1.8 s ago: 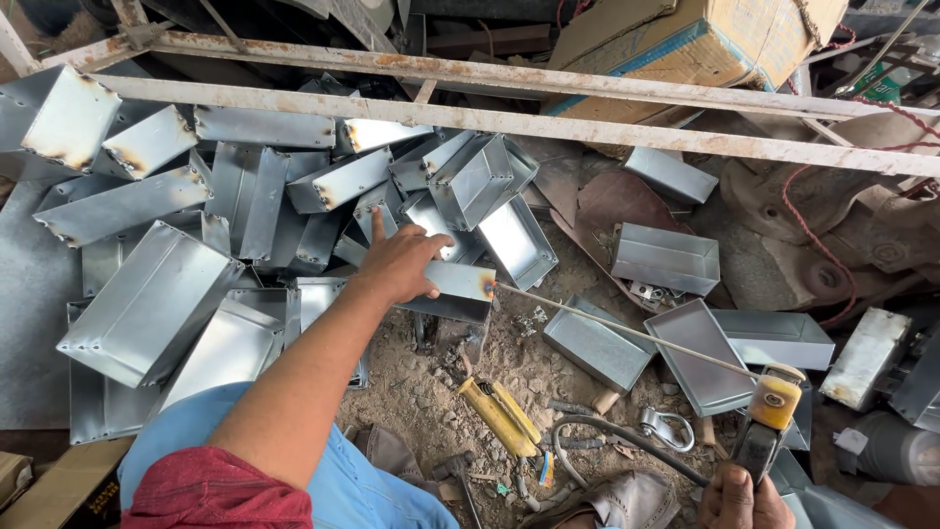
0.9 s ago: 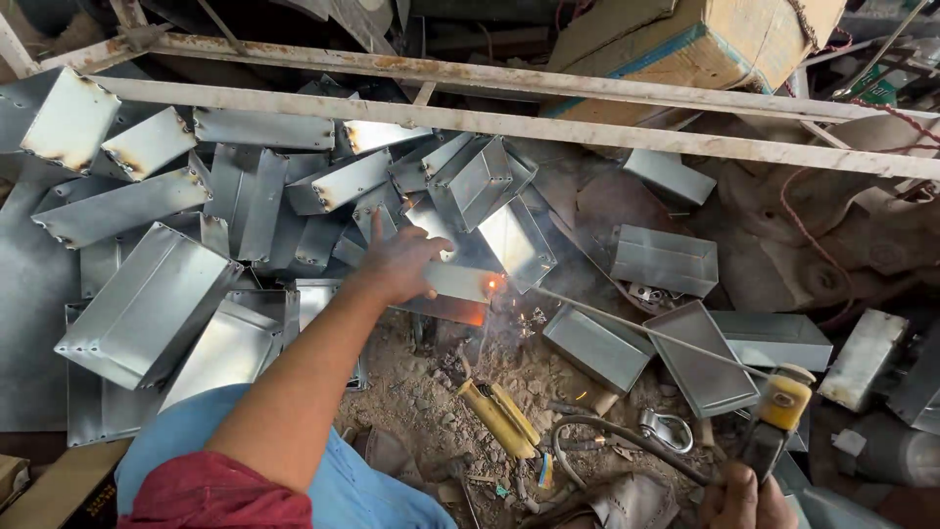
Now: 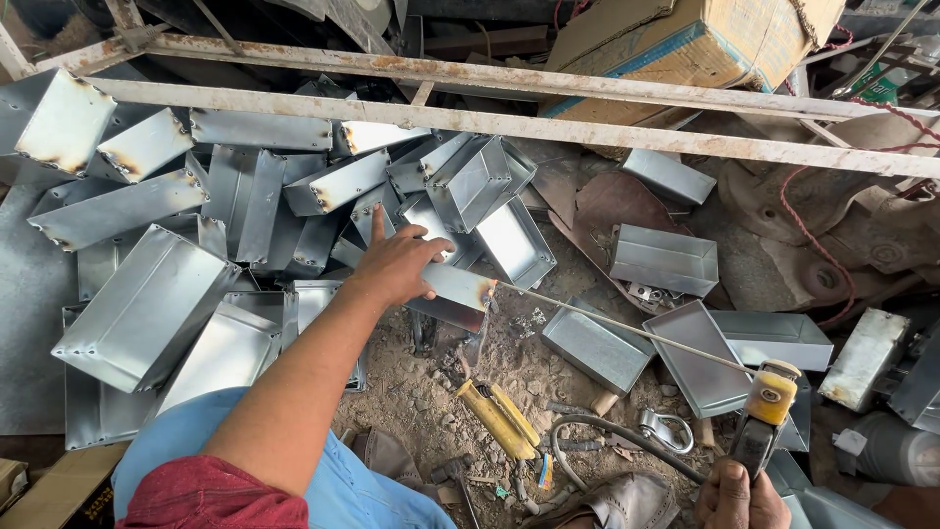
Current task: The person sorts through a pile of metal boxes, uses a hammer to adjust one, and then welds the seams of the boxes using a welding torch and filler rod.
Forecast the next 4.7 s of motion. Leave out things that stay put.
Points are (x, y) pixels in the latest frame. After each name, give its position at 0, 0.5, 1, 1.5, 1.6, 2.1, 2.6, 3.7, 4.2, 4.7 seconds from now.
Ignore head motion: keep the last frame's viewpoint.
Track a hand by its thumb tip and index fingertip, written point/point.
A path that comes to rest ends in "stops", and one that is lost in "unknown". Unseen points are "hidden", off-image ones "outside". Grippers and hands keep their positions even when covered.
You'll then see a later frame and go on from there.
welding electrode holder with rod: (767, 410) (780, 410) (768, 408) (796, 413) (794, 413) (803, 416) (819, 416) (804, 410) (778, 409) (773, 428)
left hand: (429, 300)/(450, 247) (427, 298)/(449, 250) (428, 296)/(437, 243) (428, 294)/(449, 243) (428, 294)/(449, 242) (433, 300)/(447, 258) (453, 270)/(456, 263) (436, 296)/(440, 285) (440, 303)/(443, 284) (433, 322)/(443, 284)
right hand: (734, 458)/(716, 476) (745, 461)/(725, 474) (741, 458)/(718, 472) (756, 465)/(733, 466) (754, 466)/(736, 468) (764, 467)/(741, 473) (776, 462)/(753, 475) (764, 458)/(739, 468) (744, 458)/(720, 467) (742, 480)/(720, 499)

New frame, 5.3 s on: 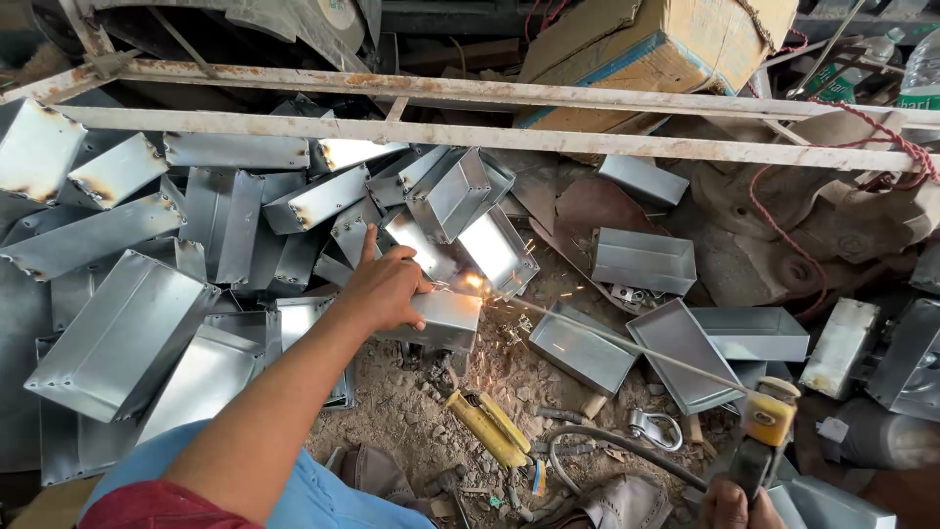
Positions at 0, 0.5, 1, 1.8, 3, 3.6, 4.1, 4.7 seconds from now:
welding electrode holder with rod: (764, 432) (749, 428) (750, 429) (744, 431) (750, 443) (785, 445) (759, 449) (751, 441)
right hand: (732, 484)/(716, 499) (722, 477)/(706, 492) (720, 476)/(705, 498) (716, 477)/(703, 493) (722, 491)/(707, 503) (750, 493)/(727, 500) (734, 496)/(718, 518) (723, 485)/(712, 499)

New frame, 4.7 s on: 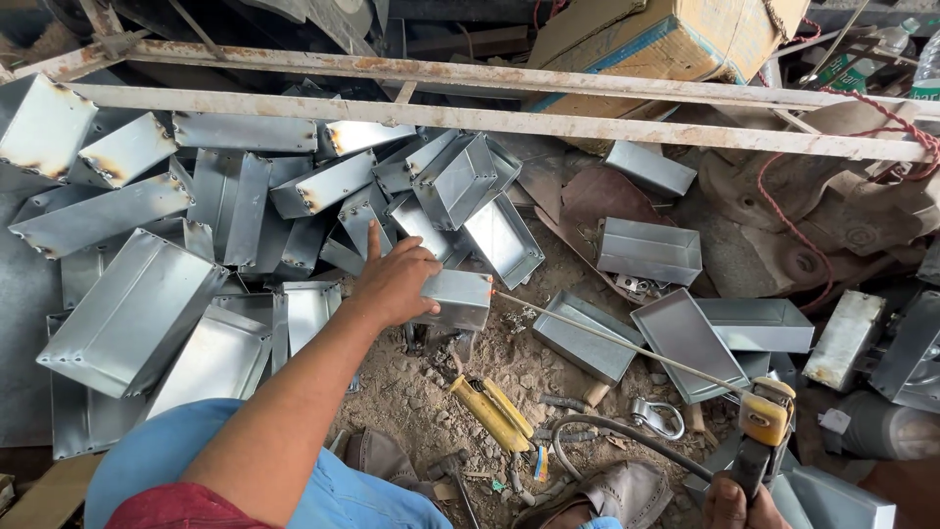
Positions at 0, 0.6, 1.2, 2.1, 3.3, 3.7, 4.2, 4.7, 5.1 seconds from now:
welding electrode holder with rod: (759, 432) (806, 440) (772, 447) (779, 445) (789, 446) (793, 451) (781, 448) (789, 442) (846, 442)
left hand: (432, 314)/(437, 270) (545, 453)/(565, 425) (505, 323)/(499, 303) (483, 309)/(473, 300) outside outside/(485, 520) outside/(480, 496) (472, 520)/(480, 500) (470, 524)/(484, 504)
right hand: (730, 476)/(718, 489) (768, 480)/(745, 503) (737, 492)/(721, 508) (746, 488)/(730, 507) (760, 497)/(739, 519) (764, 497)/(746, 525) (752, 492)/(739, 515) (758, 508)/outside (786, 487)/(765, 509)

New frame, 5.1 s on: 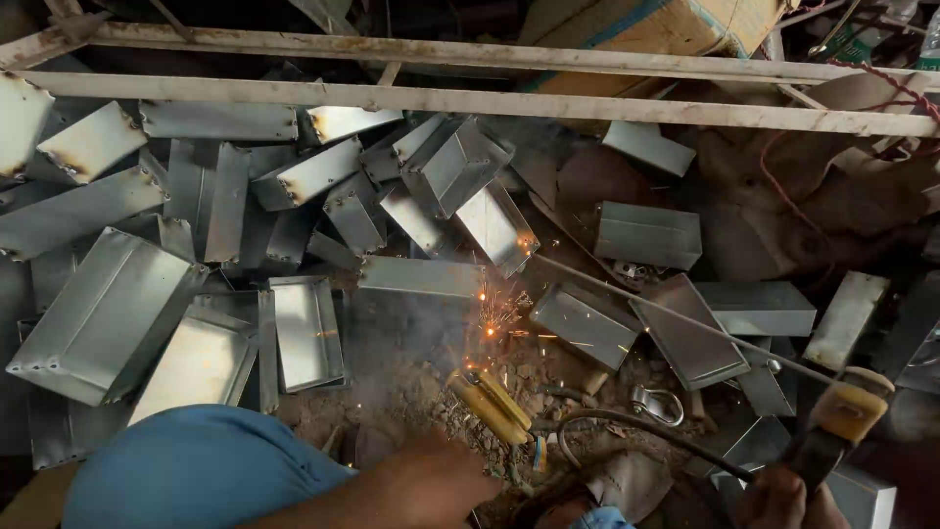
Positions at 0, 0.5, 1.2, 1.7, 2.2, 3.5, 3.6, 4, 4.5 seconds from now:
welding electrode holder with rod: (839, 423) (807, 418) (771, 421) (777, 427) (775, 430) (797, 428) (789, 430) (785, 424) (744, 416)
left hand: (466, 517)/(480, 496) (454, 517)/(460, 512) (457, 517)/(469, 504) (459, 518)/(467, 506) (473, 520)/(483, 510) (459, 522)/(460, 516) (456, 526)/(459, 516) (450, 525)/(456, 519) (467, 472)/(438, 446)
right hand: (780, 469)/(758, 490) (773, 461)/(746, 485) (746, 473)/(729, 491) (752, 475)/(732, 498) (739, 480)/(734, 508) (761, 481)/(744, 492) (754, 483)/(739, 498) (753, 476)/(735, 493) (760, 431)/(727, 455)

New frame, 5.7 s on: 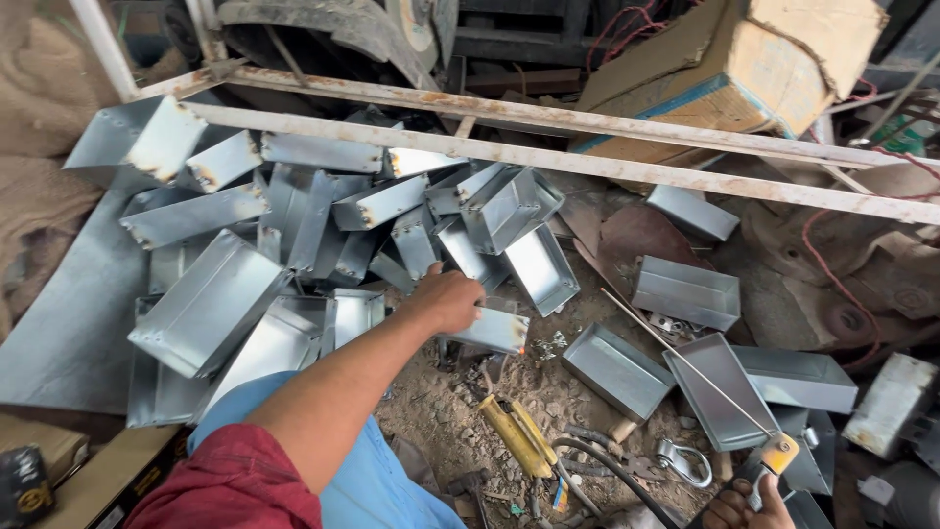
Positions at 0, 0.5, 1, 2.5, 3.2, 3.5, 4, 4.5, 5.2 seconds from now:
welding electrode holder with rod: (770, 461) (762, 457) (760, 458) (876, 493) (927, 492) (928, 492) (872, 461) (852, 451) (807, 445)
small sheet-metal box: (479, 326) (350, 222) (136, 269) hidden hidden hidden (164, 291) stops
small sheet-metal box: (720, 391) (720, 391) (720, 391) (720, 391) (757, 392) (672, 351) (498, 332) (494, 305) (502, 304)
left hand: (476, 314)/(475, 311) (320, 226)/(313, 214) (104, 292)/(98, 294) (671, 418)/(686, 413) (745, 396)/(742, 399) (682, 345)/(677, 335) (512, 322)/(510, 315) (513, 286)/(510, 277) (491, 311)/(507, 278)
right hand: (772, 469)/(744, 489) (762, 457)/(733, 477) (757, 457)/(730, 479) (869, 504)/(835, 522) (911, 509)/outside (909, 512)/outside (844, 499)/(807, 516) (814, 499)/(787, 508) (769, 489)/(745, 506)

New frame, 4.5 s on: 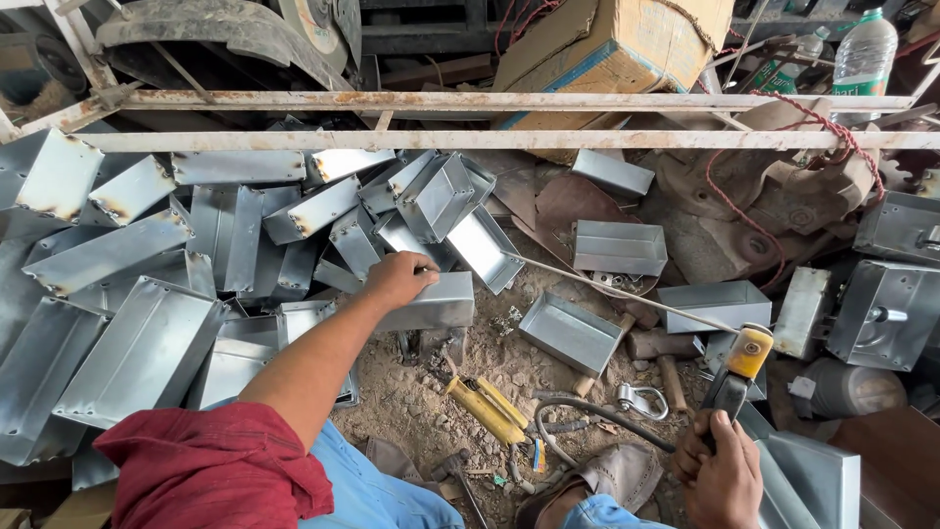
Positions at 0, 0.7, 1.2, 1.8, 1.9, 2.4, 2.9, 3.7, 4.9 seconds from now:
welding electrode holder with rod: (743, 364) (711, 368) (700, 382) (701, 392) stops
left hand: (437, 280)/(434, 271) (417, 308)/(428, 273) stops
right hand: (721, 414)/(702, 427) (688, 414)/(672, 434) (678, 423)/(674, 433) (681, 430)/(680, 440) (680, 432)/(682, 441) (680, 435)/(686, 438) (677, 431)/(678, 438) (690, 435)/(686, 431) (676, 435)/(669, 443)

